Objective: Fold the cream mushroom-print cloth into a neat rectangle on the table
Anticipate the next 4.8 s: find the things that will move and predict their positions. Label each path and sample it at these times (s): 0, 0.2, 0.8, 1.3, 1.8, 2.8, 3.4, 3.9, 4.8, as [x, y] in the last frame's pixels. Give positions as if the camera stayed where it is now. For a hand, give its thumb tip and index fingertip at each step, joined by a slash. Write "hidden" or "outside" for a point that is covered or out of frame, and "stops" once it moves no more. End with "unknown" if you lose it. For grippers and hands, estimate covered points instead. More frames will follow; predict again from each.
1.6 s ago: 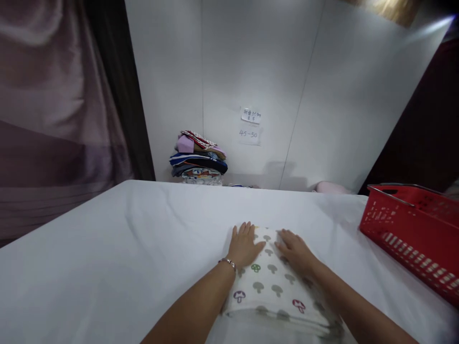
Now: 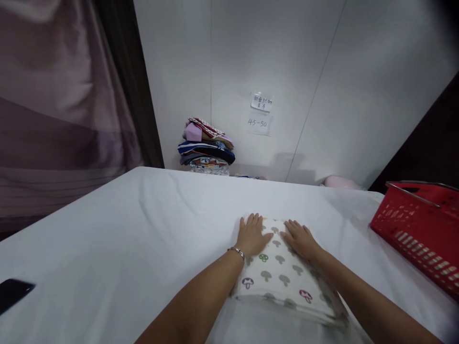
cream mushroom-print cloth: [281, 266] [281, 266] [281, 266] [278, 261] [246, 252] [241, 258] [241, 258] [244, 260] [244, 262]
left hand: [272, 234]/[263, 217] [272, 234]/[263, 216] [273, 233]/[264, 216] [254, 238]/[245, 233] [238, 212]/[236, 205] [238, 278]/[239, 252] [243, 296]/[242, 267] [206, 261]/[205, 254] [209, 262]/[209, 250]
right hand: [283, 233]/[285, 222] [283, 233]/[285, 221] [286, 231]/[286, 222] [286, 230]/[287, 222] [274, 245]/[275, 236] [246, 256]/[247, 236] [234, 235]/[236, 220] [213, 239]/[215, 224] [302, 290]/[295, 272]

